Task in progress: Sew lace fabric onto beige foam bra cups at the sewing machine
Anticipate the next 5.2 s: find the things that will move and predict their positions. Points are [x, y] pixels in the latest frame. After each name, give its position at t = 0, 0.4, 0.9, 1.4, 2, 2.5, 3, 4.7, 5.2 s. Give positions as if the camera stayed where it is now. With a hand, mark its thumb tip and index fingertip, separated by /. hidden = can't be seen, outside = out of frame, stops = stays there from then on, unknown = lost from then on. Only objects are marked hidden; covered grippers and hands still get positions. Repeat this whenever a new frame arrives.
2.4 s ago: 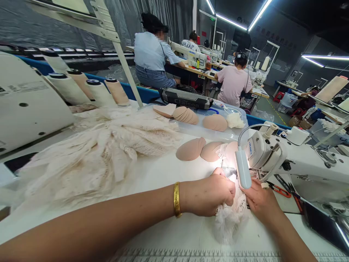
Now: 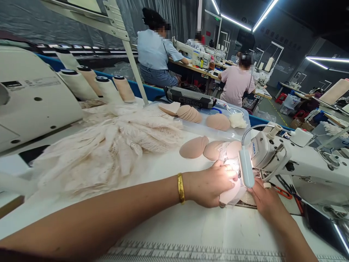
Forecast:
lace-covered beige bra cup: [233, 188] [236, 184] [238, 184] [238, 182] [235, 173] [234, 170] [234, 167] [232, 164] [233, 158]
right hand: [253, 188]/[248, 192] [249, 193]/[244, 188] [256, 193]/[251, 195] [261, 189]/[252, 188] [249, 186]/[242, 181] [252, 186]/[246, 180] [254, 183]/[252, 176] [244, 197]/[239, 199] [245, 188]/[241, 186]

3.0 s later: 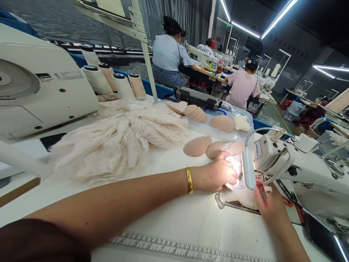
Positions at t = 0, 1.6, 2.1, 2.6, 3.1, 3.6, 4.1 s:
lace-covered beige bra cup: [236, 169] [234, 166] [235, 159] [233, 159] [232, 161] [229, 164] hidden
left hand: [224, 181]/[230, 185] [228, 192]/[222, 198] [234, 182]/[231, 184] [234, 142]/[231, 142] [214, 169]/[220, 168] [232, 187]/[236, 187] unknown
right hand: [255, 187]/[253, 179] [244, 200]/[238, 202] [245, 191]/[241, 188] [245, 191]/[242, 187] [245, 190]/[241, 183] stops

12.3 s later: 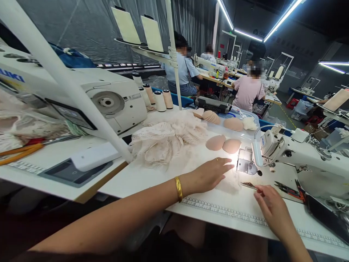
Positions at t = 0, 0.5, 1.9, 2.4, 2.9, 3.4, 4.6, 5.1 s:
sheer cream lace piece: [224, 182] [227, 188] [220, 201] [226, 199] [227, 202] [229, 203] [219, 190] [219, 197]
black thread snips: [252, 186] [288, 190] hidden [281, 193] hidden hidden [281, 191] [281, 191]
left hand: [226, 179]/[236, 170] [243, 177]/[232, 175] [241, 186]/[233, 192] [246, 187]/[240, 192] [244, 192]/[240, 196] [244, 194]/[241, 198] [230, 172]/[220, 174] [231, 170]/[223, 170]
right hand: [258, 194]/[256, 188] [246, 184]/[243, 188] unknown

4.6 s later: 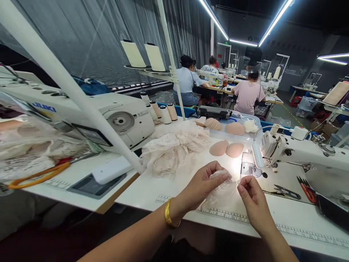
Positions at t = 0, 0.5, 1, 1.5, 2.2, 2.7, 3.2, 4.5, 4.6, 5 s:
sheer cream lace piece: [222, 194] [223, 201] [231, 195] [229, 202] [233, 186] [227, 164] [230, 169] [246, 176] stops
beige foam bra cup: [219, 148] [219, 148] [220, 148] [235, 173] [240, 179] [246, 179] [247, 178] stops
left hand: [231, 174]/[222, 178] [232, 173]/[225, 173] [221, 144]/[219, 148] [242, 185]/[244, 173] [234, 182]/[233, 183] [240, 178]/[237, 182] [241, 177]/[241, 182] [249, 174]/[247, 175] [249, 172]/[246, 174] [249, 170]/[248, 172]
right hand: [237, 185]/[238, 186] [244, 179]/[245, 187] [246, 175]/[246, 180] [242, 185]/[242, 179] [248, 179]/[244, 182] [259, 184]/[249, 183] [259, 183]/[249, 183] [260, 179]/[252, 178] stops

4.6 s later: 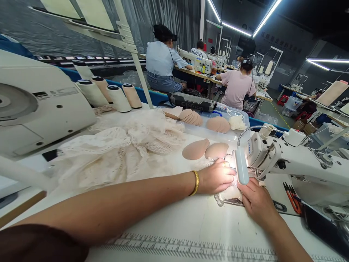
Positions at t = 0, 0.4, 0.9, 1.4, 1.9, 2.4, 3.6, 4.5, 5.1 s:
sheer cream lace piece: [228, 188] [229, 186] [229, 185] [205, 210] [212, 220] [215, 218] [225, 216] [230, 208] [233, 199]
beige foam bra cup: [231, 189] [231, 190] [232, 189] [211, 213] [218, 224] [219, 222] [233, 193] [234, 192] [235, 188]
left hand: [231, 183]/[228, 186] [232, 180]/[231, 182] [222, 175]/[226, 180] [204, 202]/[210, 194] [208, 211]/[217, 200] [216, 196]/[221, 196] [218, 212]/[216, 217] [224, 208]/[219, 213] [224, 194]/[218, 196]
right hand: [245, 192]/[235, 189] [246, 191]/[237, 189] [244, 189]/[242, 186] [213, 221]/[227, 194] [225, 217]/[242, 185] [228, 216]/[238, 186] [246, 189]/[236, 192] [250, 189]/[239, 188] [252, 193]/[240, 189]

